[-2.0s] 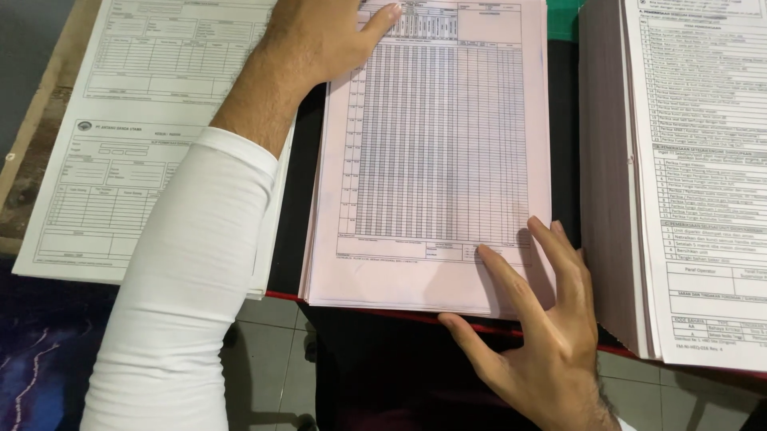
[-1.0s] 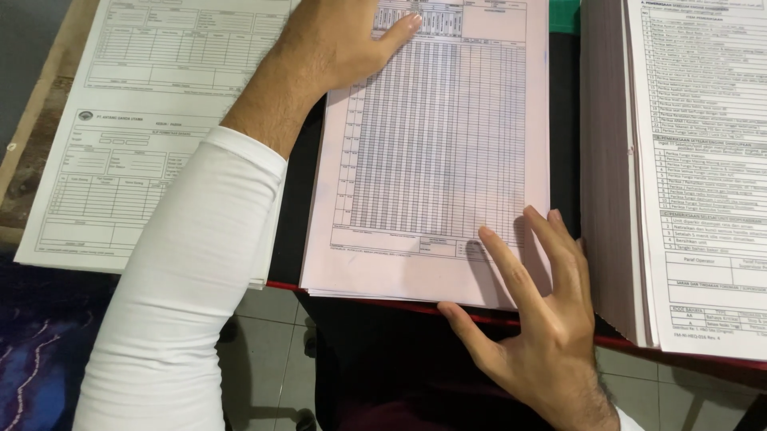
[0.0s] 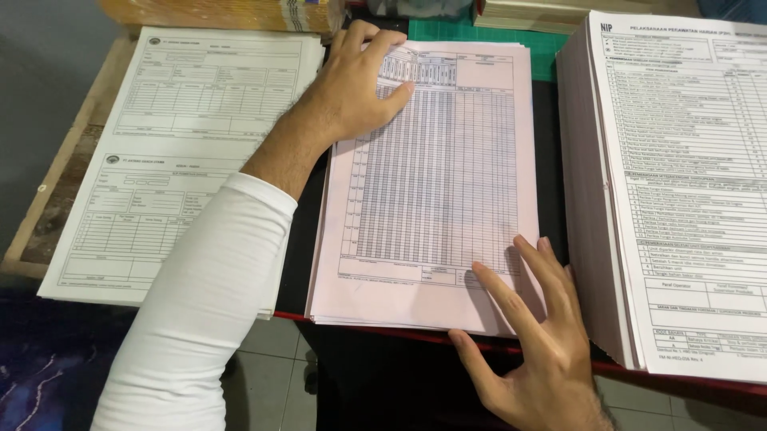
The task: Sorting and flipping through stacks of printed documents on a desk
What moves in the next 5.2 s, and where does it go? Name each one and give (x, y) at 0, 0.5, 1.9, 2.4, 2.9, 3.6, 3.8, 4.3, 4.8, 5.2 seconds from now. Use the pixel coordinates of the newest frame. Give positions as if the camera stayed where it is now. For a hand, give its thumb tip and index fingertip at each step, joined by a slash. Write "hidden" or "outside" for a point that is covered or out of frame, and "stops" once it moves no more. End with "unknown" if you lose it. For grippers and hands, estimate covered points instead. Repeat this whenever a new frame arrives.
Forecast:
left hand: (410, 88)/(404, 38) (405, 87)/(402, 39) (448, 163)/(438, 108) (423, 191)/(438, 97) (421, 194)/(438, 94) (420, 191)/(437, 95) (418, 187)/(436, 91) (453, 324)/(428, 249) (436, 343)/(433, 289) (443, 359)/(444, 289)
right hand: (454, 328)/(479, 268) (455, 329)/(473, 273) (391, 292)/(406, 221) (374, 328)/(393, 214) (395, 379)/(419, 260) (400, 355)/(430, 241) (410, 371)/(438, 265) (427, 354)/(439, 270) (434, 333)/(445, 267) (439, 384)/(460, 297)

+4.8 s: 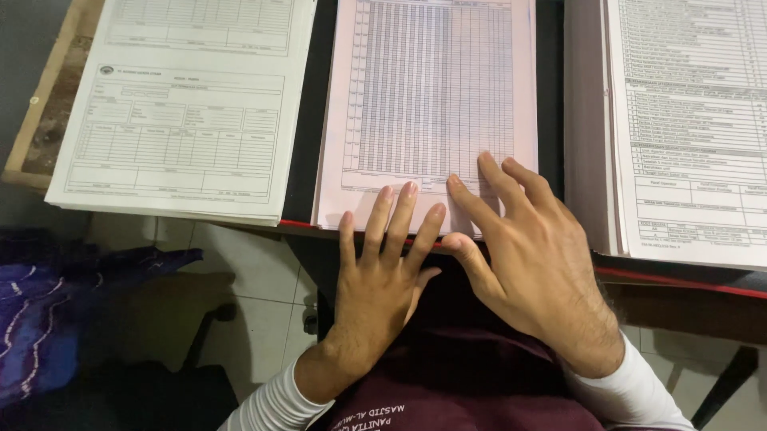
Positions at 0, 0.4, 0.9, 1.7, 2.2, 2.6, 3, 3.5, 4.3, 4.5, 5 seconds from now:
white NIP checklist form: (713, 90) (713, 90) (713, 90) (740, 84) (742, 85) (756, 79) (755, 80) (672, 107) (589, 133) (639, 130) (604, 90)
left hand: (440, 266)/(440, 205) (447, 278)/(452, 202) (442, 285)/(451, 204) (441, 278)/(452, 200) (440, 281)/(451, 202) (440, 283)/(450, 204) (456, 282)/(445, 207) (576, 245)/(603, 232) (431, 247)/(458, 232) (428, 262)/(427, 207) (499, 275)/(418, 207)
right hand: (443, 238)/(453, 178) (447, 284)/(469, 205) (637, 225)/(663, 189) (709, 235)/(711, 161) (750, 212)/(717, 199) (711, 222)/(707, 206) (761, 190)/(736, 219) (603, 249)/(598, 258) (697, 239)/(680, 251) (705, 249)/(707, 252) (647, 255)/(647, 236)

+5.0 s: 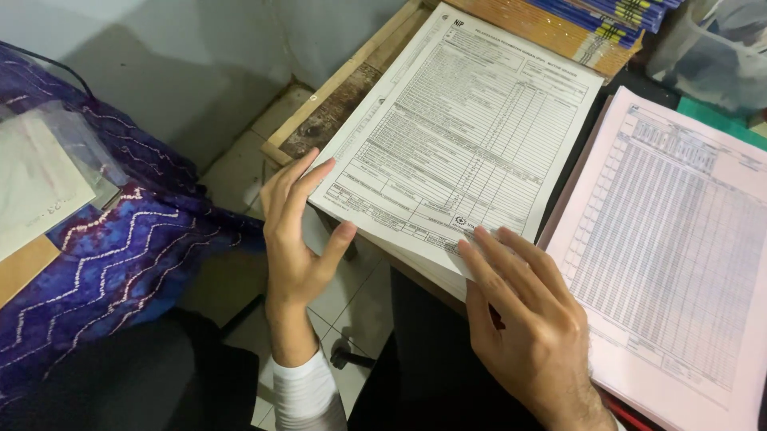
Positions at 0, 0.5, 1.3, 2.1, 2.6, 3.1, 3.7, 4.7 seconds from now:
white NIP checklist form: (461, 140) (450, 137) (448, 128) (423, 141) stops
pink NIP checklist form: (503, 212) (503, 212) (503, 212) (503, 212) outside outside (630, 245) (623, 238)
left hand: (353, 223)/(332, 167) (339, 212)/(327, 177) (419, 281)/(414, 232) (423, 241)/(371, 244) unknown
right hand: (472, 273)/(461, 246) (453, 297)/(455, 247) (442, 280)/(442, 241) outside outside outside/(737, 426) (593, 325)/(593, 326) (588, 386)/(649, 342)

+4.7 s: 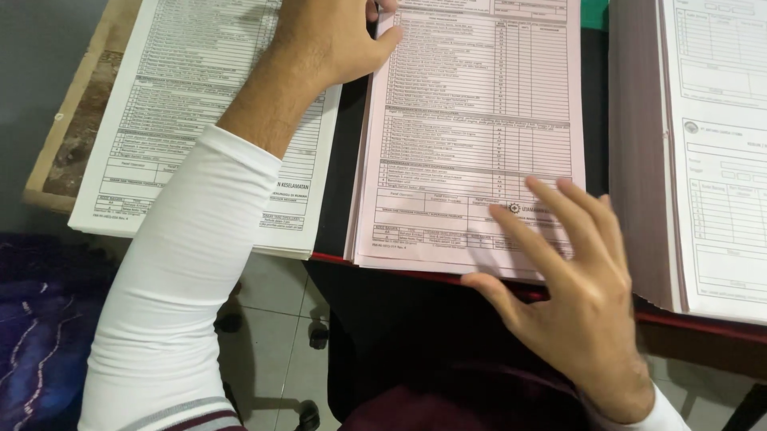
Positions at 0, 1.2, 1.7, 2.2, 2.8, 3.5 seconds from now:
pink NIP checklist form: (473, 117) (437, 154) stops
white two-part goods receipt form: (731, 117) (731, 117) outside outside (475, 142) (175, 148)
left hand: (399, 33)/(383, 15) (400, 40)/(363, 47) (398, 44)/(384, 37) (503, 97)/(532, 62) (352, 222)/(377, 245) (71, 257)/(76, 258)
right hand: (464, 275)/(495, 212) (670, 288)/(690, 225) unknown

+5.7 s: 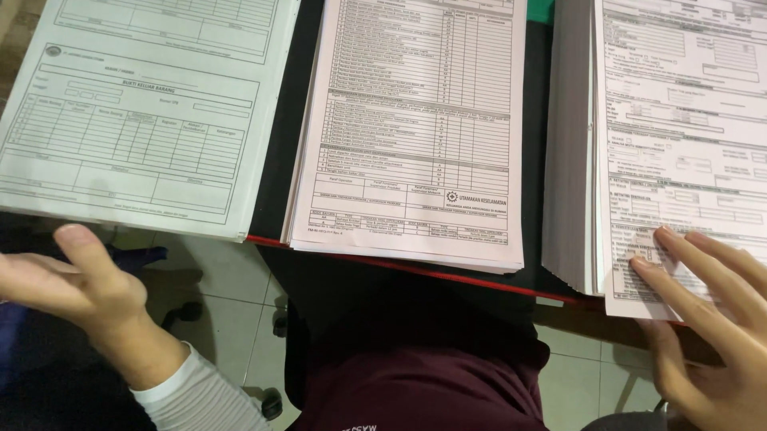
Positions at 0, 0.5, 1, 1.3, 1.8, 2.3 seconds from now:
pink form with sectioned fields: (701, 126) (692, 124) (651, 124) (625, 124) (442, 116) (414, 124)
right hand: (655, 309)/(642, 256) (731, 323)/(704, 261) unknown

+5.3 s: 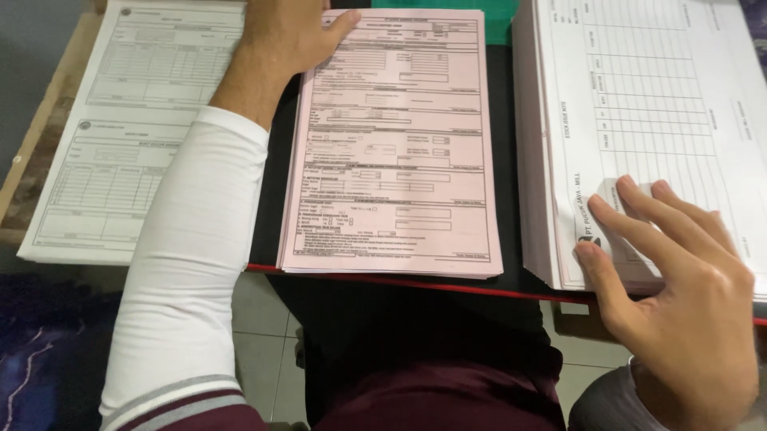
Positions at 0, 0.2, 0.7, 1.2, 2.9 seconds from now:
white stock issue note sheet: (653, 126) (662, 134) (614, 133) (565, 131) (176, 176)
left hand: (359, 17)/(325, 17) (357, 17)/(325, 18) (353, 9)/(323, 3) (351, 9)/(309, 44) (149, 317)/(162, 250)

